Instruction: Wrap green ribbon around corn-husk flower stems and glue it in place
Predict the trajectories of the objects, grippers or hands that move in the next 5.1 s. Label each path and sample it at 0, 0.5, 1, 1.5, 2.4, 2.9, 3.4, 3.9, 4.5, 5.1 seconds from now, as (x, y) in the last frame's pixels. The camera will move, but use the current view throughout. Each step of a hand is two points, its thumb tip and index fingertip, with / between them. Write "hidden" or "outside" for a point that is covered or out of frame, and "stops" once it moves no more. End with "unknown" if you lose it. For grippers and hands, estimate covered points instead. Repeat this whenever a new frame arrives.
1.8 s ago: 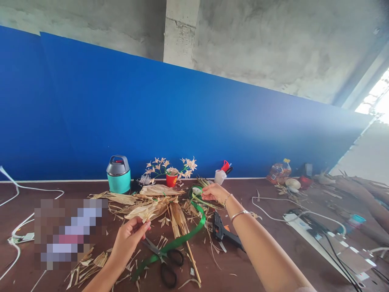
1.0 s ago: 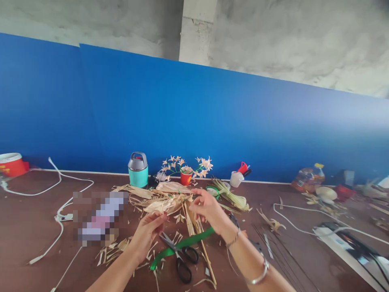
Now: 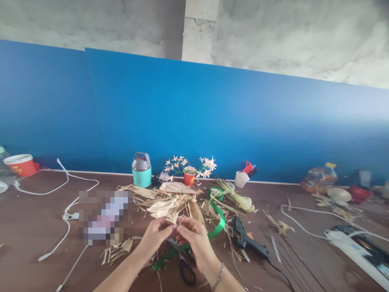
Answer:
small corn-husk flower: (174, 220) (178, 224) (171, 218) (168, 215) (174, 226) (174, 225) (174, 225) (169, 218) stops
left hand: (178, 225)/(176, 231) (178, 232)/(179, 236) (176, 224)/(175, 228) (169, 219)/(173, 222) (171, 234)/(175, 236) (174, 234)/(176, 237) (177, 232)/(178, 234) (172, 221)/(171, 225) (172, 224)/(171, 228) (173, 224)/(172, 213)
right hand: (177, 226)/(177, 223) (178, 222)/(180, 228) (180, 222)/(178, 224) (175, 228)/(175, 233) (181, 227)/(178, 231) (179, 228)/(176, 230) (182, 226)/(178, 230) (174, 230)/(174, 234) (176, 227)/(177, 234) (175, 233)/(176, 238)

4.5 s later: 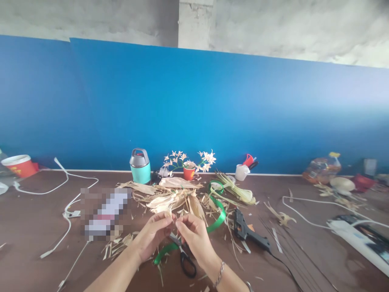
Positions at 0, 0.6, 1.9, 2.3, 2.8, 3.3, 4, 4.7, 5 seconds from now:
left hand: (173, 219)/(171, 223) (173, 218)/(173, 208) (171, 216)/(170, 215) (171, 216)/(171, 216) (173, 218)/(172, 217) (174, 217)/(172, 217) (172, 220)/(173, 206) (175, 220)/(177, 219) (174, 218)/(174, 220)
right hand: (176, 221)/(177, 228) (175, 227)/(177, 232) (179, 227)/(178, 232) (178, 223)/(176, 233) (179, 228)/(178, 231) (178, 223)/(180, 236) (180, 221)/(179, 232) (178, 222)/(174, 229) (178, 222)/(173, 232)

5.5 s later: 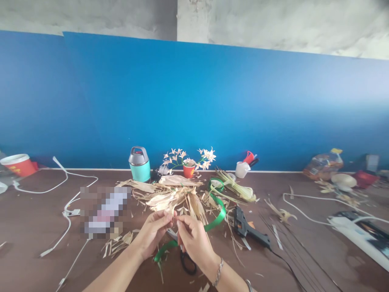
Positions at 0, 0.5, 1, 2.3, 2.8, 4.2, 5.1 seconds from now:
small corn-husk flower: (170, 211) (170, 211) (169, 212) (170, 216) (172, 217) (174, 219) (176, 218)
left hand: (173, 215)/(175, 217) (174, 217)/(176, 218) (173, 218)/(174, 217) (174, 222)/(173, 219) (174, 220)/(171, 220) (176, 223)/(173, 223) (172, 223)/(173, 226)
right hand: (177, 221)/(173, 229) (178, 220)/(173, 227) (176, 222)/(171, 225) (175, 223)/(172, 224) (185, 216)/(183, 217) (185, 219)/(183, 225) (185, 220)/(183, 226)

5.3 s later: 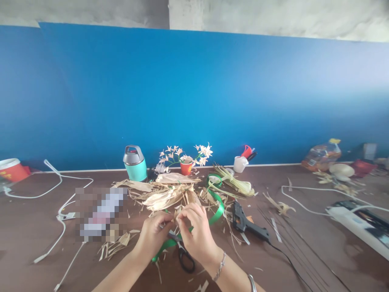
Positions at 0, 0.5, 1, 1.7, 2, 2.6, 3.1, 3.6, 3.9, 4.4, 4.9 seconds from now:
left hand: (171, 222)/(174, 226) (170, 222)/(174, 225) (170, 219)/(172, 224) (170, 221)/(174, 223) (171, 217)/(171, 222) (178, 221)/(173, 214) (178, 219)/(175, 224) (178, 223)/(177, 220) (177, 224)/(175, 219) (176, 219)/(178, 224) (177, 219)/(175, 227)
right hand: (182, 219)/(181, 225) (181, 219)/(180, 225) (183, 218)/(179, 223) (182, 226)/(175, 228) (187, 219)/(180, 212) (181, 213)/(181, 204) (182, 211)/(182, 214) stops

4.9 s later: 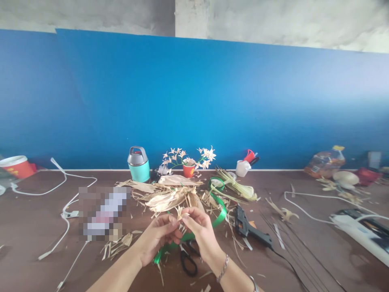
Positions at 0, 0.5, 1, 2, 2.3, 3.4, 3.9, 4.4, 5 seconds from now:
black hot glue gun: (249, 228) (249, 228) (243, 225) (210, 222) (194, 228) stops
left hand: (179, 221)/(177, 229) (178, 223)/(175, 228) (177, 213)/(175, 221) (176, 213)/(176, 221) (177, 214)/(176, 221) stops
right hand: (183, 215)/(183, 217) (191, 210)/(188, 208) (257, 231)/(247, 224) (211, 225)/(210, 227) (197, 233)/(197, 237) (197, 234)/(199, 240) stops

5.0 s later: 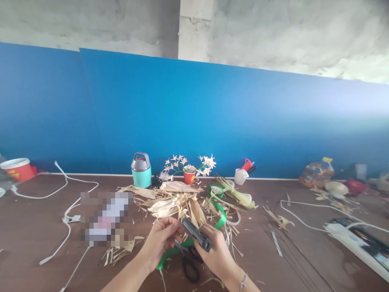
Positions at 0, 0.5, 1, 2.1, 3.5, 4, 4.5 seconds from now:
black hot glue gun: (196, 234) (196, 241) hidden (246, 239) stops
green ribbon: (220, 223) (220, 223) (220, 223) (194, 241) (176, 222) (179, 220) (189, 224)

